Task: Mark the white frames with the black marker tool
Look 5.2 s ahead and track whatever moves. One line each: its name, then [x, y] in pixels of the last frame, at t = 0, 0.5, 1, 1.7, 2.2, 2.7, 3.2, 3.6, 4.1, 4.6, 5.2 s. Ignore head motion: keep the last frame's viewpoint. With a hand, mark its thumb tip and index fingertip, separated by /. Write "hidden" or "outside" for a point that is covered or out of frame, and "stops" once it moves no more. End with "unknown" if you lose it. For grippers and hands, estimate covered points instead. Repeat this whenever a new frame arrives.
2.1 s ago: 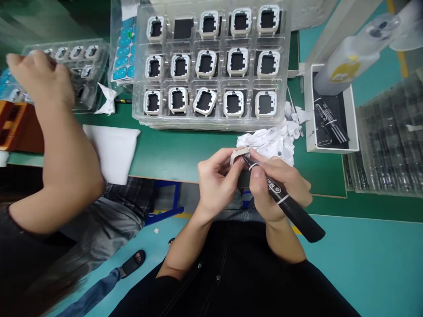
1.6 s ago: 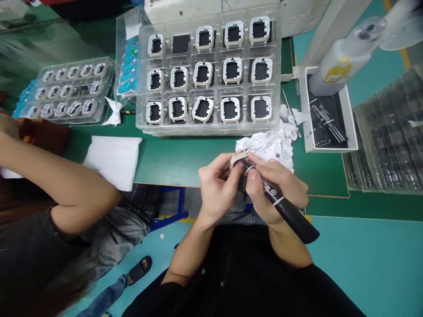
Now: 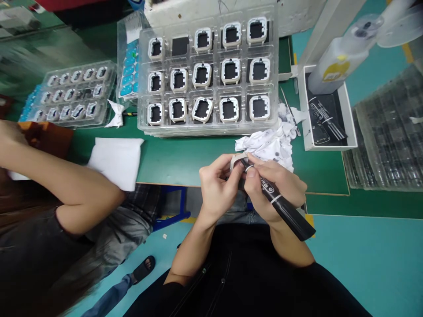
black marker: [277, 199] [277, 199] [279, 200] [279, 198] [278, 199] [282, 200] [282, 198] [282, 199] [289, 199] [288, 205] [288, 206]
left hand: [245, 161]/[246, 160] [245, 162]/[246, 160] [255, 167]/[248, 163] [250, 164]/[248, 162] [246, 164]/[247, 163] [256, 164]/[250, 162] [256, 166]/[250, 159] [250, 164]/[250, 159] stops
right hand: [249, 170]/[248, 168] [249, 170]/[249, 170] [250, 172]/[250, 171] [250, 170]/[251, 169] [251, 169]/[251, 171] [252, 171]/[252, 171] [251, 171]/[253, 172] stops

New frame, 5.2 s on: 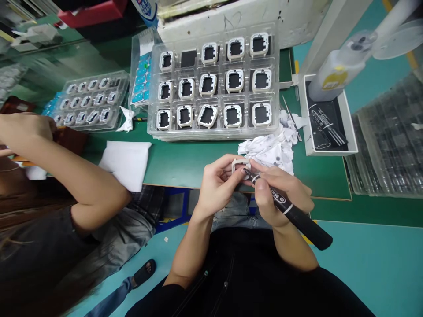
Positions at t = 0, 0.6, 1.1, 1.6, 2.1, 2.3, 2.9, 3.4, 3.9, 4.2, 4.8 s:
black marker: [288, 208] [285, 204] [279, 203] [285, 207] [297, 210] [292, 207] [289, 202] [286, 197] [287, 198] [300, 211] [282, 199]
white square frame: [241, 168] [241, 168] [242, 168] [241, 168] [231, 162] [183, 92] [186, 39] [186, 45] [186, 51] [186, 54] [186, 54]
white square frame: [210, 53] [210, 53] [210, 53] [210, 53] [210, 53] [210, 53] [210, 53] [210, 53] [215, 44] [184, 75] [240, 164]
left hand: [251, 168]/[252, 163] [256, 171]/[250, 167] [248, 168]/[249, 165] [257, 171]/[250, 166] [239, 157]/[236, 154] [200, 92]/[194, 92] [182, 32]/[180, 38] [209, 42]/[199, 31] [215, 40]/[210, 34] [204, 65]/[197, 59] [247, 161]/[248, 163]
right hand: [255, 180]/[256, 178] [253, 177]/[255, 176] [250, 175]/[251, 174] [254, 179]/[256, 176] [262, 181]/[269, 176] [260, 180]/[268, 178] [261, 173]/[266, 176] [262, 171]/[268, 171] [262, 173]/[268, 172] [269, 176]/[268, 177] [250, 173]/[253, 169]

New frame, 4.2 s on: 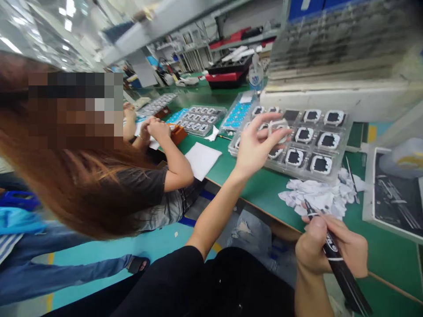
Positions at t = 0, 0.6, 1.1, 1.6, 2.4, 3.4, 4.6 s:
black marker: [337, 261] [320, 239] [319, 236] stops
white square frame: [278, 133] [286, 196] stops
left hand: [288, 129]/[283, 124] [293, 197]/[292, 199] [293, 198]/[293, 199] [295, 198]/[294, 200] [292, 201]/[291, 202] [291, 204]/[290, 203] [294, 204]/[292, 204]
right hand: [312, 216]/[309, 216] [294, 206]/[299, 202] stops

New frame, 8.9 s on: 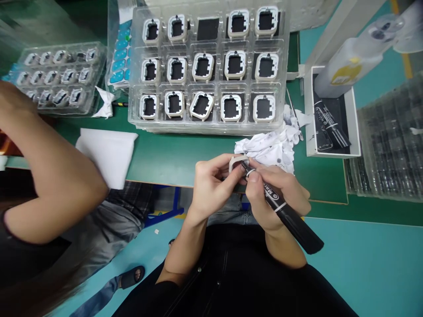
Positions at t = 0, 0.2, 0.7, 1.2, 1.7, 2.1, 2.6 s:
left hand: [248, 164]/[249, 164] [248, 165]/[249, 164] [248, 164]/[249, 163] [256, 170]/[251, 165] [252, 168]/[251, 164] [248, 167]/[250, 165] [249, 166]/[251, 165]

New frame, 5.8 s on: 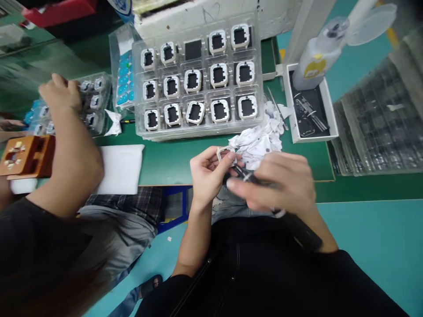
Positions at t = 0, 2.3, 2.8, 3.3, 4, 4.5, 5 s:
black marker: [278, 207] [292, 180] [294, 179] [293, 179] [299, 180] [325, 186] [291, 193]
white square frame: [226, 157] [189, 48] stops
white square frame: [217, 41] [217, 41] [217, 41] [217, 41] [225, 38] [241, 150] [241, 161]
left hand: [236, 152]/[234, 156] [317, 275]/[345, 297] [269, 135]/[241, 141] [222, 51]/[214, 34] [227, 48]/[224, 50] [246, 156]/[240, 147] [250, 160]/[248, 158]
right hand: [236, 190]/[225, 193] [258, 165]/[278, 150] [264, 160]/[278, 152] [267, 157]/[281, 153] [272, 156]/[287, 149] [295, 152]/[313, 147] [256, 171]/[262, 170]

